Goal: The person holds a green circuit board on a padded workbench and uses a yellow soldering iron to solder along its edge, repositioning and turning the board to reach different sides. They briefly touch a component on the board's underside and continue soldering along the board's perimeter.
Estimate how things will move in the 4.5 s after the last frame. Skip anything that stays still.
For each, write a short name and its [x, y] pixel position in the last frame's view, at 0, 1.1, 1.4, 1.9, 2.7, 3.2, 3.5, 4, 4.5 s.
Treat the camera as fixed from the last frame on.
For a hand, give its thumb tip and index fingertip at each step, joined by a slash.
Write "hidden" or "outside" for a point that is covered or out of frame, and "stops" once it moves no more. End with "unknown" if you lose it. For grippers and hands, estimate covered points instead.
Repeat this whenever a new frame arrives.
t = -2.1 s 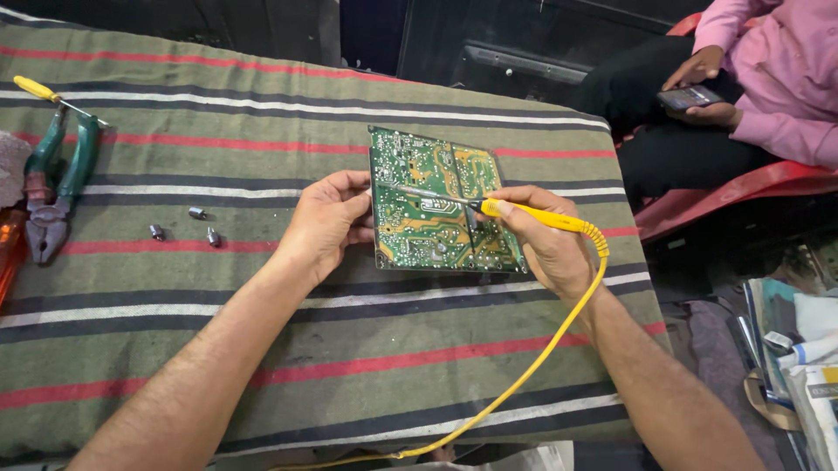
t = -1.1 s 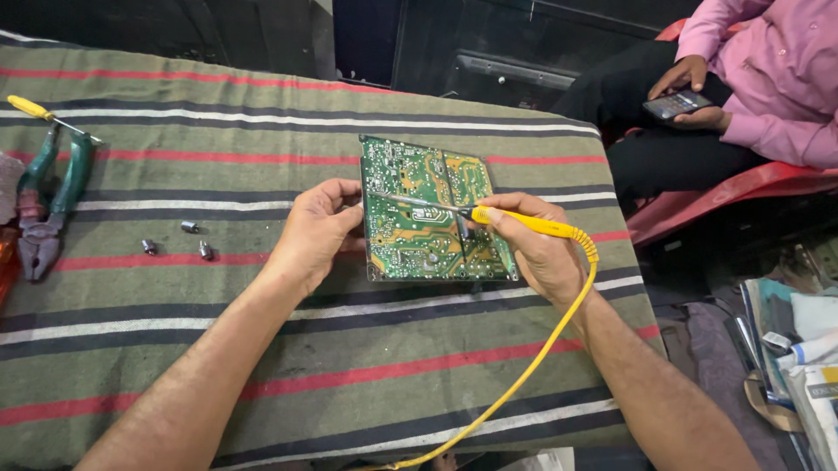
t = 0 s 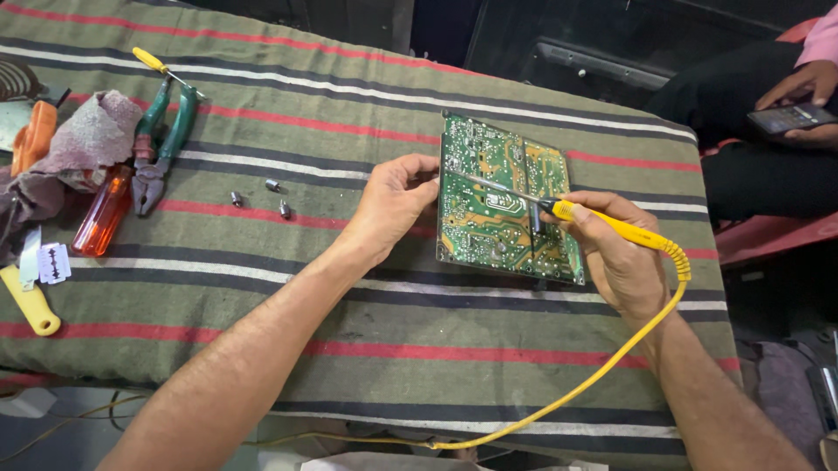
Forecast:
green circuit board: [508, 200] [507, 187] [500, 184] [496, 182] [457, 180] [457, 180] [456, 175] [463, 146] [464, 126]
yellow soldering iron: [571, 212] [575, 205] [571, 203] [567, 200] [694, 121] [794, 149] [622, 189] [545, 202] [541, 191]
left hand: [444, 176]/[454, 168] [443, 165]/[455, 155] [440, 166]/[448, 151] [430, 172]/[443, 151] [214, 122]/[223, 116] [254, 106]/[246, 110] [345, 157]/[351, 146] [372, 152]/[383, 110] [368, 133]/[383, 80]
right hand: [584, 213]/[567, 200] [590, 205]/[572, 191] [584, 200]/[565, 187] [580, 197]/[560, 186] [677, 119]/[677, 107] [768, 143]/[762, 135] [596, 180]/[592, 162] [516, 208]/[515, 172] [523, 196]/[522, 159]

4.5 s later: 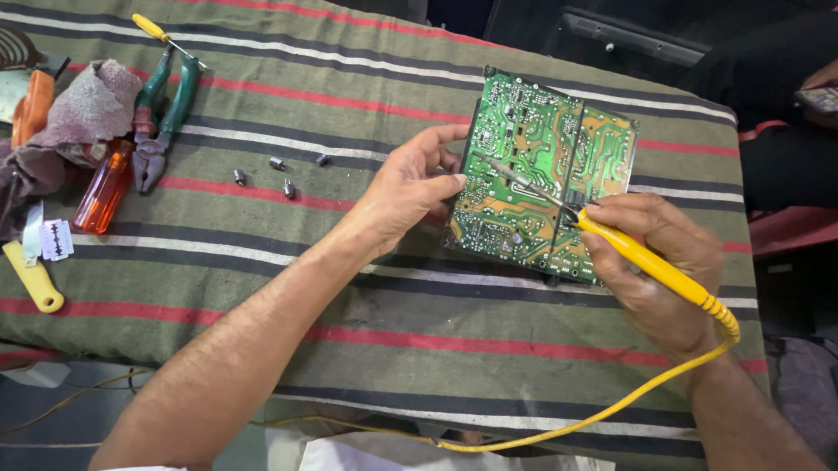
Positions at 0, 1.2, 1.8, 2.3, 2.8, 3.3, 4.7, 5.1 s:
green circuit board: [542, 178] [543, 177] [540, 182] [533, 182] [518, 176] [453, 192] [682, 247] [641, 306]
yellow soldering iron: [602, 234] [598, 232] [593, 235] [590, 230] [642, 206] [642, 222] [774, 204] [837, 222]
left hand: [465, 177]/[474, 132] [459, 176]/[474, 128] [455, 181]/[470, 134] [448, 182]/[463, 135] [435, 176]/[456, 127] [385, 145]/[410, 123] [674, 350]/[737, 308] [649, 459]/[691, 426]
right hand: [587, 235]/[590, 211] [584, 229]/[587, 207] [583, 233]/[583, 216] [584, 231]/[583, 213] [669, 204]/[643, 196] [658, 220]/[642, 210] [823, 212]/[751, 169] [804, 223]/[806, 179]

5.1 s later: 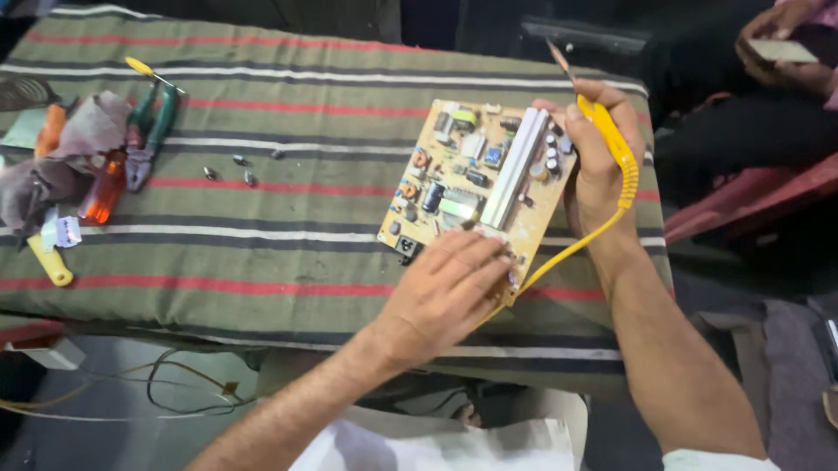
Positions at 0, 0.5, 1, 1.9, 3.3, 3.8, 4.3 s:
green circuit board: [478, 190] [486, 203] [507, 226] [501, 221] [383, 180] [375, 166] [378, 169]
yellow soldering iron: [598, 118] [611, 151] [624, 176] [626, 199] [515, 172] [482, 172] [479, 172]
left hand: [496, 297]/[507, 259] [483, 308]/[495, 283] [511, 272]/[517, 234] [477, 176]/[489, 181] [359, 128]/[402, 118] [344, 119]/[391, 117] [347, 121]/[391, 121]
right hand: [576, 121]/[578, 93] [589, 149]/[600, 120] [598, 162]/[610, 152] [603, 178]/[597, 161] [541, 172]/[513, 160] [491, 169]/[478, 156] [485, 170]/[474, 155]

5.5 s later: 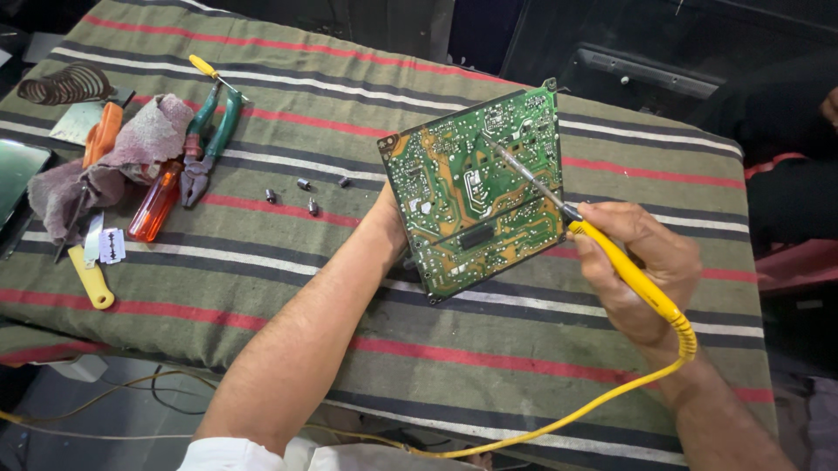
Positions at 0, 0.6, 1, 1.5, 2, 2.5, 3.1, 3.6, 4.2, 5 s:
green circuit board: [477, 192] [478, 193] [478, 194] [476, 204] [476, 209] [475, 209] [479, 214] [484, 218] [480, 225] [482, 232]
yellow soldering iron: [592, 238] [597, 236] [601, 234] [605, 241] [611, 243] [581, 262] [575, 279] [574, 280] [576, 279] [586, 273]
left hand: [449, 133]/[497, 133] [454, 135]/[502, 133] [451, 135]/[499, 133] [458, 140]/[507, 143] [460, 143]/[509, 145] [447, 138]/[488, 138] [447, 140]/[486, 142] [469, 137]/[515, 136] [475, 148]/[519, 142] [463, 150]/[490, 140]
right hand: [581, 236]/[585, 208] [586, 235]/[587, 207] [591, 235]/[590, 205] [594, 235]/[587, 209] [600, 237]/[594, 212] [567, 255]/[571, 232] [558, 270]/[557, 245] [556, 276]/[555, 250] [560, 273]/[563, 249] [568, 269]/[571, 241]

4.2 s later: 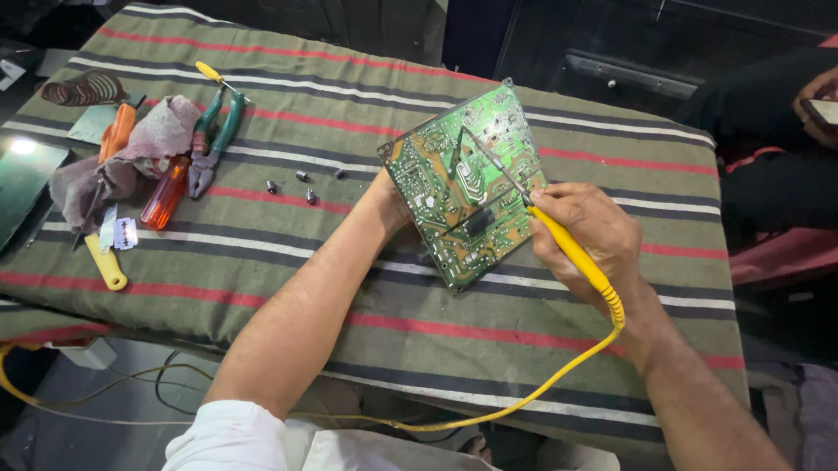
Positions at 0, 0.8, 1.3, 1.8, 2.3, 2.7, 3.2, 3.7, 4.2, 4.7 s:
green circuit board: [465, 183] [466, 186] [470, 192] [481, 217] [469, 230] [468, 226] [474, 243] [506, 261] [525, 266] [504, 174]
yellow soldering iron: [547, 224] [556, 220] [565, 210] [568, 218] [611, 193] [601, 177] [645, 166] [723, 251] [704, 345] [619, 214]
left hand: [460, 119]/[498, 114] [450, 120]/[473, 111] [448, 126]/[471, 120] [440, 151]/[459, 151] [349, 124]/[363, 112] [472, 124]/[476, 116] [439, 102]/[442, 128] [411, 251]/[419, 254] [499, 348]/[525, 243] [515, 251]/[495, 170]
right hand: [535, 222]/[535, 197] [542, 219]/[542, 192] [555, 207]/[550, 186] [556, 214]/[548, 198] [606, 180]/[587, 169] [576, 165]/[579, 145] [626, 157]/[646, 135] [719, 242]/[719, 221] [686, 320]/[680, 297] [596, 202]/[601, 184]

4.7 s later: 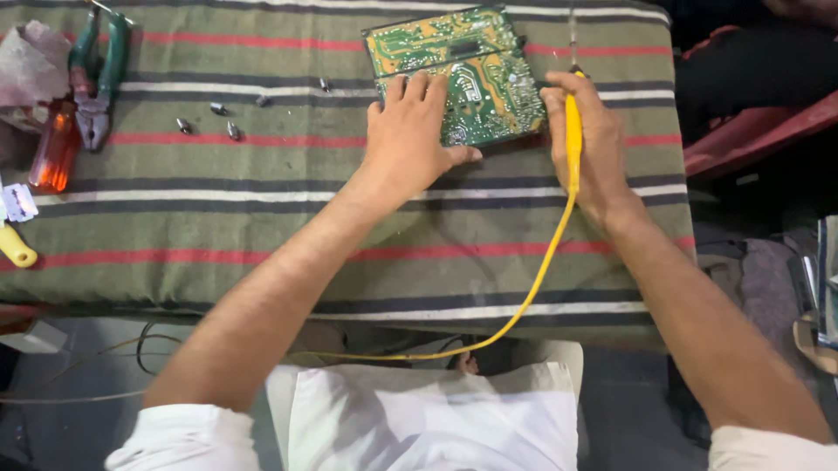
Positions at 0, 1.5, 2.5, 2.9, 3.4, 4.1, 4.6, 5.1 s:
green circuit board: [454, 81] [443, 52] stops
yellow soldering iron: [574, 107] [588, 101] [584, 111] [577, 121] [557, 143] [550, 150] [545, 154] [545, 155]
left hand: [475, 163]/[444, 78] [427, 131]/[428, 67] stops
right hand: [550, 98]/[554, 78] [566, 101]/[566, 88] [554, 113]/[550, 95] [549, 125]/[543, 103] [528, 144]/[522, 124] [519, 152]/[514, 130] stops

